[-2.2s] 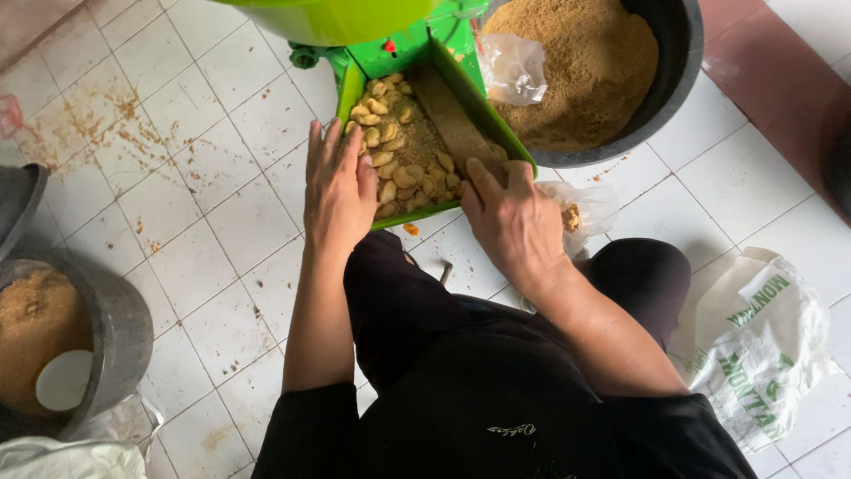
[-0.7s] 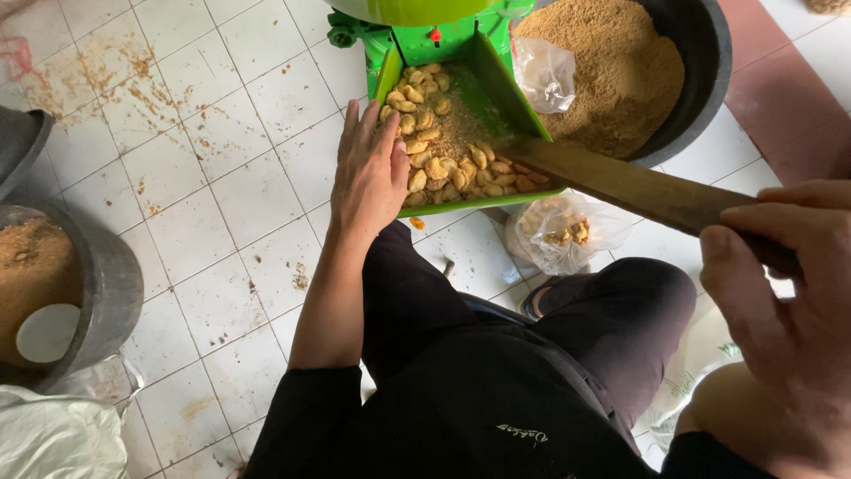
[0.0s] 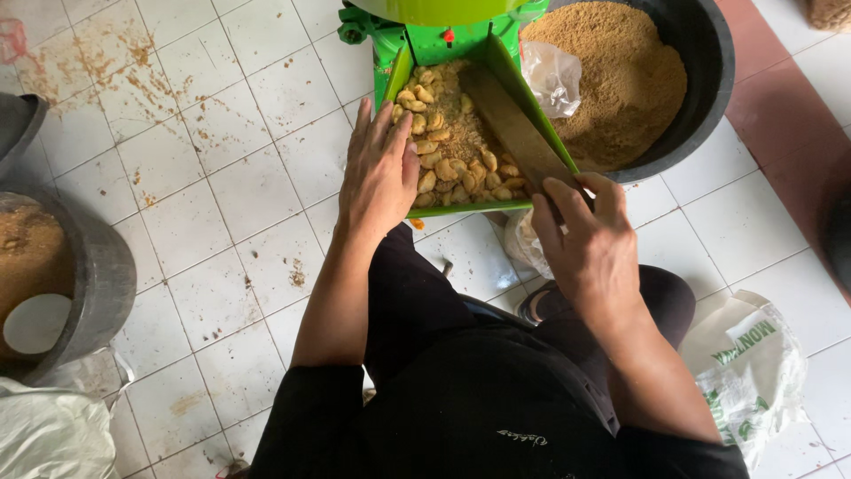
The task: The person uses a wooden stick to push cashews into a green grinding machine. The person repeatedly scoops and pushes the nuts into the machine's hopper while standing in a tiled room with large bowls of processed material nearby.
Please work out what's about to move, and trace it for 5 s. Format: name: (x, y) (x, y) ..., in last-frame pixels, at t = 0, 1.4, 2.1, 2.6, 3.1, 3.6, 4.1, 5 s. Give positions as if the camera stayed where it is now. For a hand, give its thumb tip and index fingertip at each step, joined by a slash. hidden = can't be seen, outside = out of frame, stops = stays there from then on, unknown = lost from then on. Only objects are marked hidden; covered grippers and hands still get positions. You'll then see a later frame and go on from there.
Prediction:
flat wooden stick: (524, 137) (598, 192) (531, 132) (533, 141) (505, 125) (556, 172) (529, 146) (529, 129)
right hand: (536, 203)/(550, 180) (641, 241)/(659, 224) (558, 194)/(572, 176) (548, 194)/(560, 172) (526, 184)/(536, 164) (597, 223)/(605, 203) (550, 202)/(559, 179) (560, 170)/(572, 159)

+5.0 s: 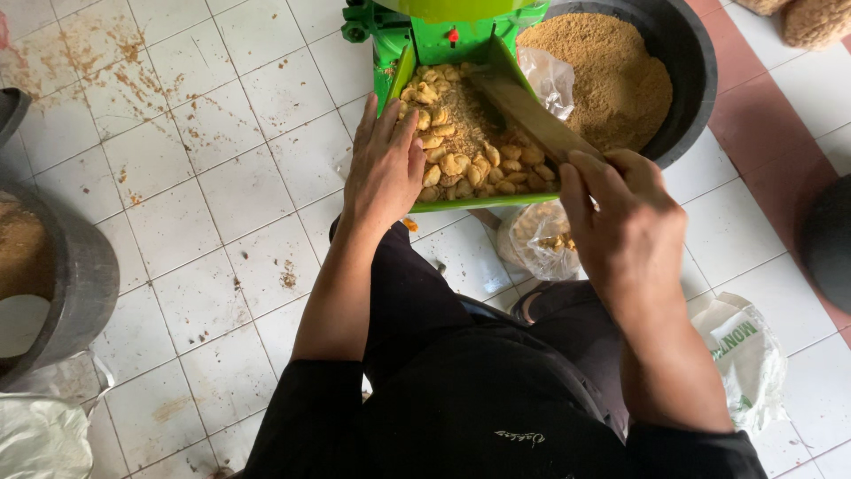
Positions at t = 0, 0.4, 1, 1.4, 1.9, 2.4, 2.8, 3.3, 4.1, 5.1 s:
flat wooden stick: (539, 122) (524, 122) (517, 131) (574, 175) (520, 133) (532, 144) (534, 147) (509, 126) (647, 138) (518, 138)
right hand: (568, 162)/(580, 152) (549, 174)/(561, 154) (545, 192)/(553, 169) (602, 220)/(610, 194) (551, 197)/(558, 172) (541, 187)/(551, 166) (540, 182)/(553, 162) (531, 185)/(541, 162) (678, 163)/(672, 153) (538, 199)/(546, 176)

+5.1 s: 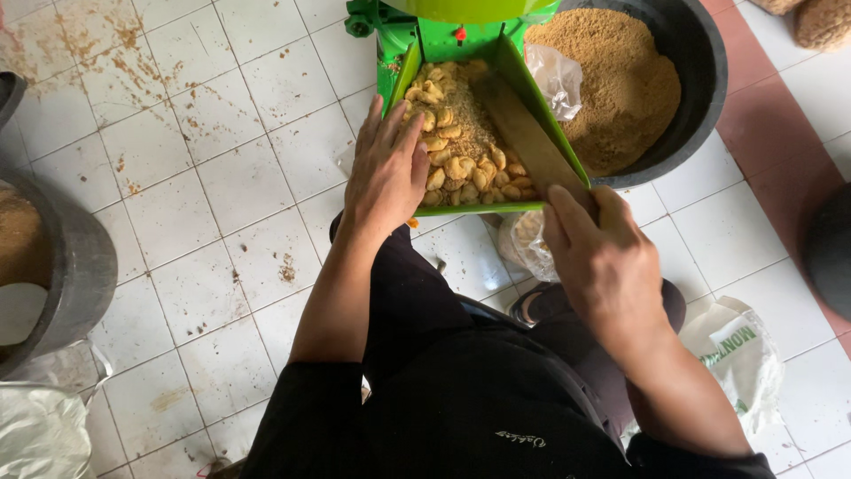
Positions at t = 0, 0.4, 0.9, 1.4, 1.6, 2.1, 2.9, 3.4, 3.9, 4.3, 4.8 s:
flat wooden stick: (531, 141) (508, 129) (504, 125) (558, 164) (616, 178) (656, 160) (586, 136) (534, 114) (531, 144) (548, 139) (517, 130)
right hand: (549, 204)/(559, 181) (526, 197)/(532, 177) (520, 195)/(526, 174) (598, 215)/(606, 200) (675, 217)/(684, 200) (712, 179)/(715, 174) (622, 178)/(637, 164) (572, 157)/(581, 148) (562, 205)/(569, 181) (578, 185)/(587, 166) (539, 190)/(546, 169)

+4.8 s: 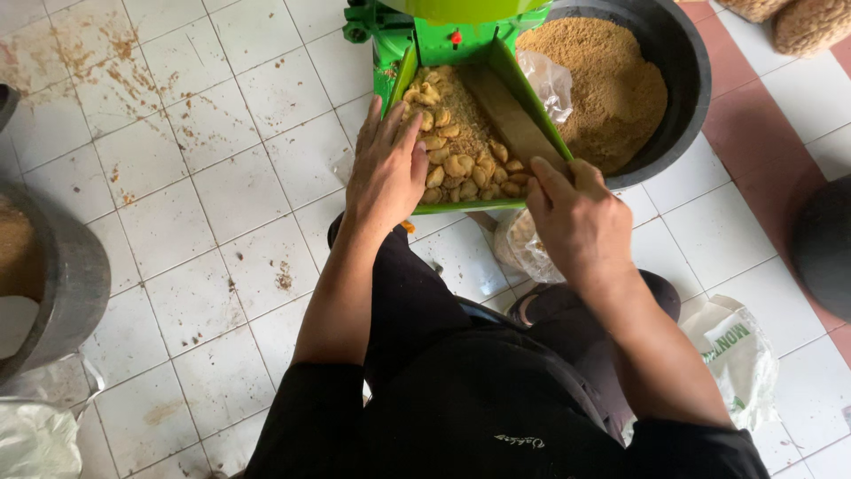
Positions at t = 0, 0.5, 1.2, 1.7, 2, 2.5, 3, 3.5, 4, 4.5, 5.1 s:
flat wooden stick: (513, 121) (581, 178) (520, 134) (536, 140) (527, 143) (555, 162) (575, 184) (573, 175) (580, 175) (548, 135) (541, 132)
pile of cashews: (460, 145) (460, 145) (460, 145) (448, 149) (445, 152) (449, 151) (445, 151) (441, 151) stops
left hand: (419, 146)/(415, 112) (420, 145)/(414, 112) (415, 136)/(413, 106) (424, 92)/(422, 95) (424, 94)/(427, 96) (426, 90)/(426, 88) (429, 87)/(427, 83) (431, 80)/(424, 75) (423, 81)/(437, 75) (417, 81)/(437, 73) (416, 82)/(444, 65)
right hand: (536, 180)/(542, 160) (618, 226)/(628, 204) (550, 196)/(559, 177) (550, 186)/(557, 169) (544, 180)/(555, 162) (593, 221)/(598, 199) (625, 239)/(625, 224) (637, 244)/(640, 226) (622, 231)/(627, 214) (575, 191)/(582, 175) (563, 183)/(571, 166)

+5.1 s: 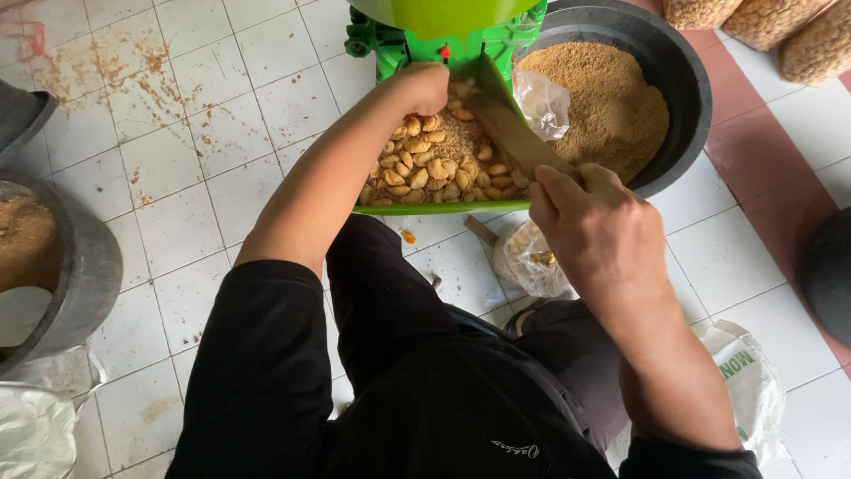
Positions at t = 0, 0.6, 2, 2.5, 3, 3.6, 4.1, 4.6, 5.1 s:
flat wooden stick: (519, 138) (501, 121) (558, 170) (554, 173) (513, 148) (497, 133) (515, 146) (502, 133) (503, 129)
left hand: (419, 97)/(447, 82) (422, 98)/(440, 94) (416, 105)/(461, 118) (430, 107)/(457, 114) (421, 109)/(447, 113) (425, 107)/(426, 108) stops
right hand: (539, 187)/(548, 171) (519, 167)/(527, 152) (592, 213)/(606, 194) (587, 220)/(598, 200) (539, 206)/(546, 193) (514, 192)/(525, 175) (525, 188)/(534, 172) (519, 186)/(528, 167) (526, 181)/(533, 166)

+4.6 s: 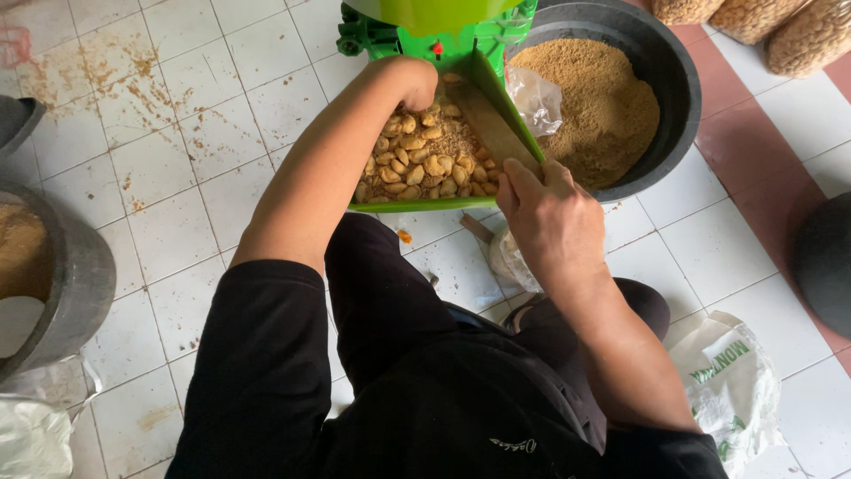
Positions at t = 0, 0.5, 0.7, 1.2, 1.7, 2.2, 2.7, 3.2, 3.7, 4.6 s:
flat wooden stick: (493, 130) (495, 127) (502, 135) (494, 122) (518, 140) (491, 136) (477, 136) (483, 132) (474, 128) (488, 149)
left hand: (419, 105)/(417, 105) (414, 104)/(414, 106) (413, 103)/(415, 107) (411, 102)/(415, 107) (413, 88)/(421, 67) (399, 144)/(389, 107) (400, 147)/(389, 113) (397, 149)/(389, 117) stops
right hand: (511, 183)/(520, 164) (518, 177)/(524, 163) (524, 175)/(528, 161) (508, 172)/(514, 157) (540, 198)/(549, 182) (517, 189)/(524, 172) (509, 203)/(515, 184) (512, 177)/(518, 164) (494, 173)/(499, 157) (524, 208)/(530, 189)

